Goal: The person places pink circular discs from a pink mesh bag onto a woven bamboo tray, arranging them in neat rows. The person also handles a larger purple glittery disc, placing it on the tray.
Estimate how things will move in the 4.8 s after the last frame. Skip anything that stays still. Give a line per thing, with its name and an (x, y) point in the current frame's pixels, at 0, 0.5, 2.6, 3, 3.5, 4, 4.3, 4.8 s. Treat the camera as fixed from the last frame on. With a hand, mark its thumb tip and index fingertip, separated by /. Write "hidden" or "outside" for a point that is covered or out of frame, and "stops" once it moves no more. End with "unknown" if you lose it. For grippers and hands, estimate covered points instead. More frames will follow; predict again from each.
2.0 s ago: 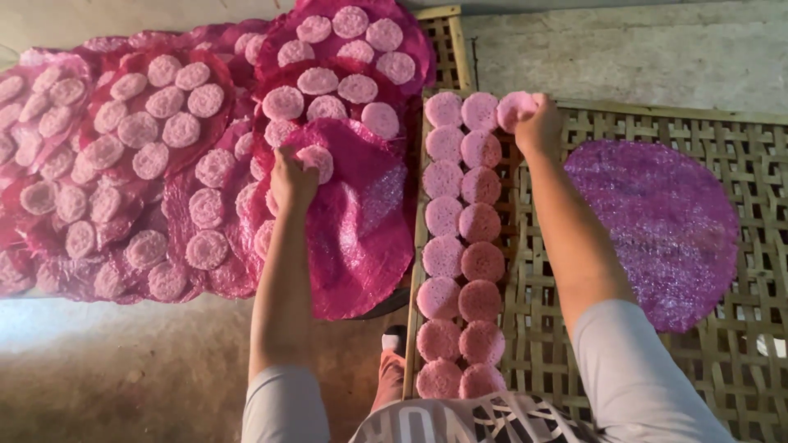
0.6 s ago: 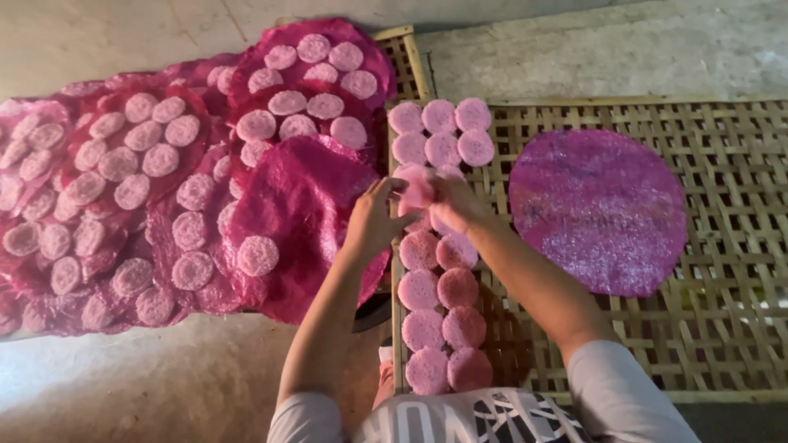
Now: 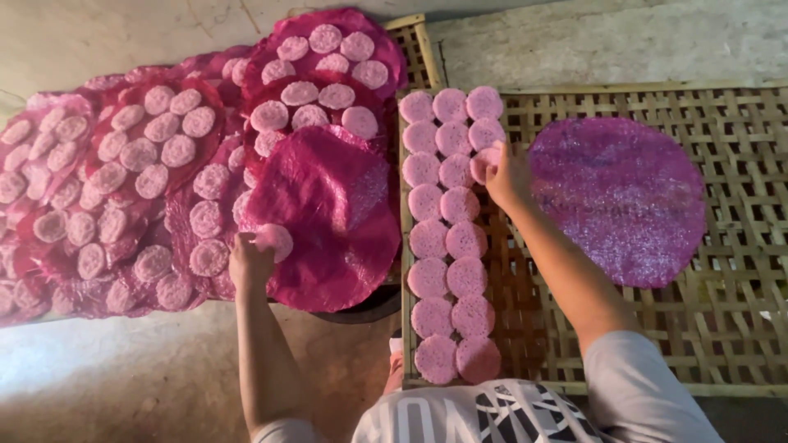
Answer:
pink disc: (273, 242) (462, 194) (480, 199) stops
pink disc: (359, 122) (359, 122) (359, 122) (359, 122) (359, 122) (375, 177) (481, 223) (491, 230)
bright pink round mesh sheet: (324, 218) (372, 185) (659, 206) (664, 224) stops
dark red round mesh sheet: (314, 111) (314, 111) (314, 111) (300, 148) (278, 199) (295, 185) stops
left hand: (271, 244)/(253, 234) (436, 241)/(414, 201) (324, 261)/(311, 245) (281, 187)/(261, 180) (268, 223)/(242, 208) (381, 187)/(372, 182) (365, 211)/(359, 190) (311, 196)/(299, 197)
right hand: (489, 164)/(497, 142) (469, 197)/(464, 190) (682, 196)/(710, 182) (590, 186)/(609, 174) (504, 236)/(511, 220) (434, 237)/(427, 226) (486, 222)/(483, 213) (490, 225)/(501, 209)

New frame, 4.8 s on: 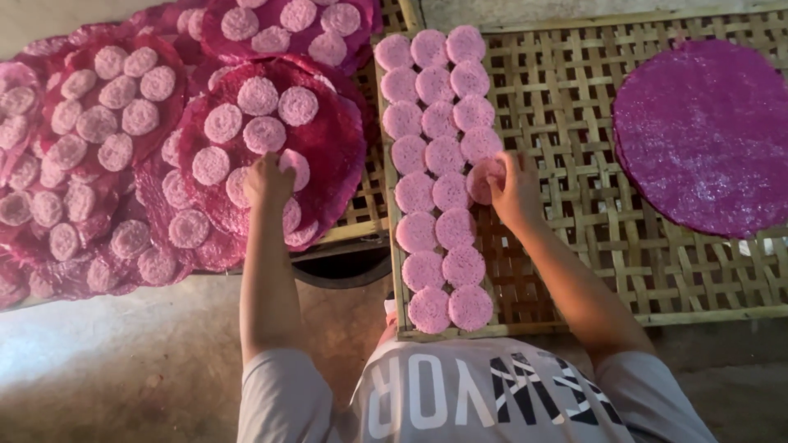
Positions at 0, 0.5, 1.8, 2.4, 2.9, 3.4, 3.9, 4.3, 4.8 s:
pink disc: (486, 181) (452, 184) stops
pink disc: (293, 170) (486, 208) (458, 227) stops
pink disc: (288, 215) (288, 215) (492, 243) (462, 262) stops
pink disc: (241, 187) (241, 187) (234, 181) (504, 272) (483, 287) (494, 264) (491, 286) (465, 299) (465, 299)
pink disc: (298, 106) (298, 106) (298, 106) (298, 106) (298, 106) (298, 106) (298, 106) (298, 106) (279, 120)
left hand: (293, 163)/(281, 166) (325, 197)/(302, 172) (230, 195)/(222, 195) (469, 267)/(466, 238) (468, 295)/(470, 264) (464, 254)/(471, 230) (466, 260)/(479, 242) (354, 193)/(352, 173) (290, 125)/(273, 125)
right hand: (485, 177)/(496, 159) (490, 205)/(486, 192) (498, 242)/(502, 223) (510, 254)/(499, 238) (494, 290)/(499, 274) (506, 288)/(501, 280) (503, 269)/(505, 258) (463, 211)/(456, 198) (363, 180)/(359, 174)

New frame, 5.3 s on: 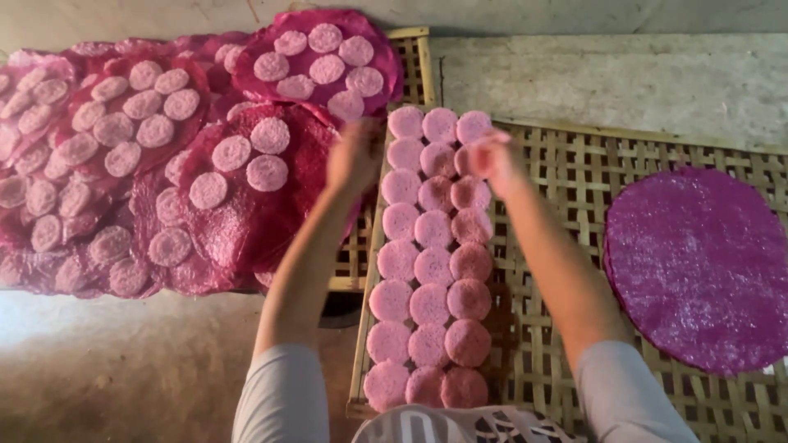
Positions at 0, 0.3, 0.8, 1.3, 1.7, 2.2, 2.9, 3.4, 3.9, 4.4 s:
pink disc: (489, 153) (517, 131) (514, 115) (520, 120) stops
pink disc: (270, 135) (276, 136) (282, 135) (452, 130) (541, 127) (554, 124) stops
pink disc: (267, 172) (267, 172) (267, 172) (267, 172) (278, 169) (326, 148) (513, 154) (517, 149) stops
pink disc: (232, 153) (232, 153) (232, 153) (232, 153) (232, 153) (232, 153) (249, 147) (399, 112) (547, 153) (547, 150)
pink disc: (208, 190) (208, 190) (208, 190) (208, 190) (208, 190) (208, 190) (208, 190) (208, 190) (222, 176) (236, 177)
left hand: (374, 150)/(368, 130) (275, 145)/(254, 135) (274, 128)/(267, 136) (439, 142)/(434, 127) (285, 165)/(266, 147) (330, 156)/(322, 154) (249, 159)/(227, 155) (365, 123)/(377, 120) (243, 160)/(223, 153) (232, 178)/(211, 172)
right hand: (483, 141)/(481, 134) (518, 127)/(522, 115) (514, 118)/(521, 107) (483, 122)/(462, 127) (552, 126)/(553, 115) (511, 136)/(515, 127) (510, 154)/(518, 140) (458, 150)/(448, 149) (547, 154)/(553, 142) (556, 123)/(566, 118)

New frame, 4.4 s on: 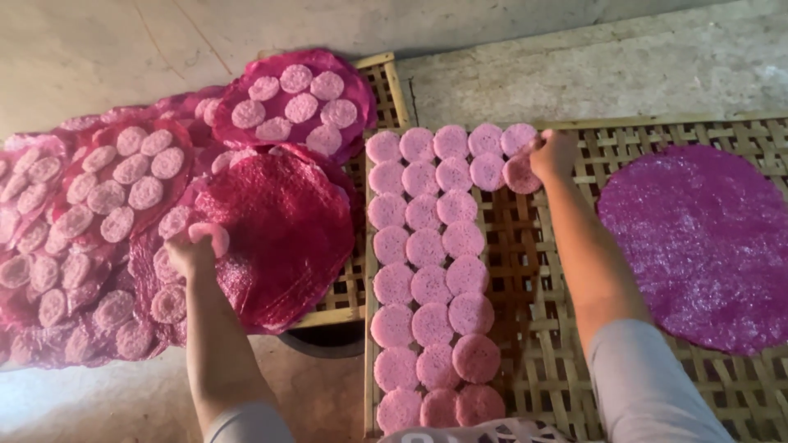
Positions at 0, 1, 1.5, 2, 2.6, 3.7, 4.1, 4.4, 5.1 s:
pink disc: (522, 174) (513, 200) stops
pink disc: (209, 239) (496, 211) (467, 291) stops
pink disc: hidden hidden hidden hidden (250, 253) (465, 250) (487, 243) (486, 250) (492, 249)
pink disc: hidden hidden hidden hidden (225, 390) (225, 390) (225, 390) (260, 322) (495, 279)
pink disc: hidden hidden hidden outside outside outside outside outside (280, 322)
dark red round mesh sheet: (271, 234) (271, 234) (285, 255) (298, 251) (620, 236) (660, 305) stops
left hand: (210, 235)/(187, 231) (355, 265)/(325, 231) (336, 248)/(326, 237) (349, 229)/(356, 211) (326, 282)/(322, 265) (359, 268)/(351, 244) (274, 273)/(250, 254) (274, 257)/(262, 254) (288, 301)/(265, 282)
right hand: (531, 138)/(541, 132) (504, 200)/(506, 184) (467, 213)/(469, 196) (457, 257)/(450, 239) (689, 244)/(706, 226) (465, 249)/(462, 243) (486, 234)/(493, 218) (480, 232)/(493, 215) (502, 269)/(507, 250)

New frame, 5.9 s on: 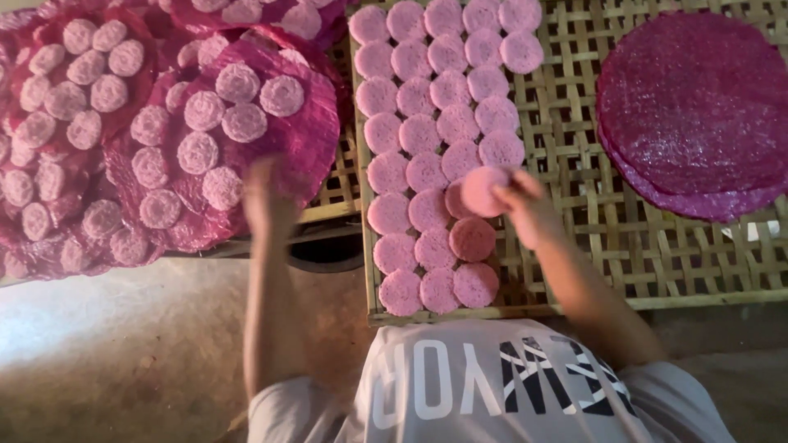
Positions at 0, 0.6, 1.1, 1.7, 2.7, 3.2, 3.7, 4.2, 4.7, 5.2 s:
pink disc: (485, 191) (499, 185) (520, 159) (520, 159) (520, 159) (520, 159) (520, 159) (520, 159) hidden hidden
pink disc: (223, 187) (228, 186) (538, 194) (500, 217) stops
pink disc: (282, 96) (282, 96) (282, 96) (282, 96) (469, 173) (535, 191) (504, 262) (483, 264) stops
pink disc: (238, 84) (238, 84) (238, 84) (238, 84) (238, 84) (238, 84) (404, 132) (492, 191) (486, 84) (491, 83)
pink disc: (204, 111) (204, 111) (204, 111) (204, 111) (204, 111) (204, 111) (204, 111) (204, 111) (345, 154) (375, 125)
magenta round mesh sheet: (252, 141) (252, 141) (252, 141) (250, 136) (436, 213) (413, 196) stops
left hand: (289, 177)/(292, 167) (240, 182)/(233, 186) (343, 184)/(328, 154) (282, 163)/(280, 164) (401, 208)/(401, 194) (409, 141)/(401, 114) (390, 132)/(382, 121) (472, 204)/(467, 184) (334, 156)/(319, 156) (380, 131)/(372, 127)
right hand: (499, 187)/(496, 169) (488, 192)/(497, 170) (537, 206)/(538, 182) (547, 201)/(552, 180) (461, 195)/(463, 187) (554, 189)/(549, 179) (508, 256)/(513, 237) (509, 189)/(490, 181) (494, 83)/(497, 71) (491, 79)/(501, 66)

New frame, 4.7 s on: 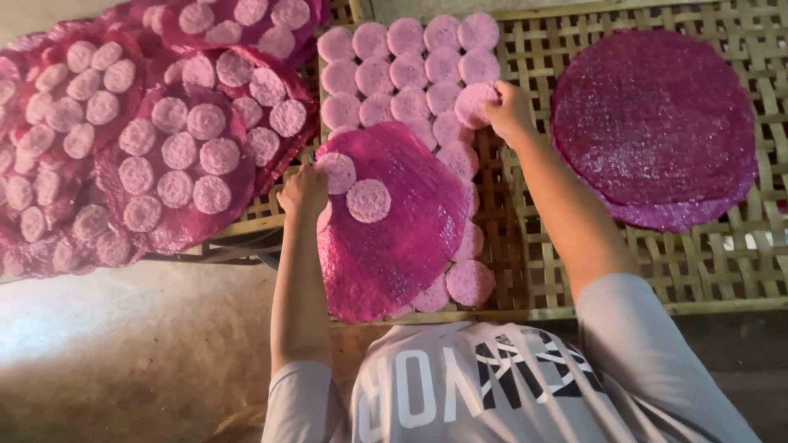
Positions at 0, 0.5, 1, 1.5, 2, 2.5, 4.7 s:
pink disc: (334, 172) (357, 148) (486, 138) (483, 147) stops
pink disc: (368, 201) (368, 201) (369, 207) (391, 208) (484, 175) (490, 182) (490, 182)
pink disc: (323, 215) (323, 215) (323, 215) (323, 215) (311, 218) (241, 206) (519, 217)
magenta round mesh sheet: (392, 221) (392, 221) (392, 221) (392, 221) (392, 221) (361, 222) (645, 151)
left hand: (325, 173)/(310, 173) (367, 151)/(359, 147) (368, 206)/(355, 180) (402, 208)/(394, 203) (336, 221)/(310, 200) (243, 203)/(236, 195) (262, 203)/(256, 200)
right hand: (485, 102)/(489, 91) (481, 100)/(491, 86) (494, 139)/(490, 126) (466, 174)/(465, 167) (489, 173)/(496, 156) (443, 201)/(448, 176) (713, 211)/(727, 205)

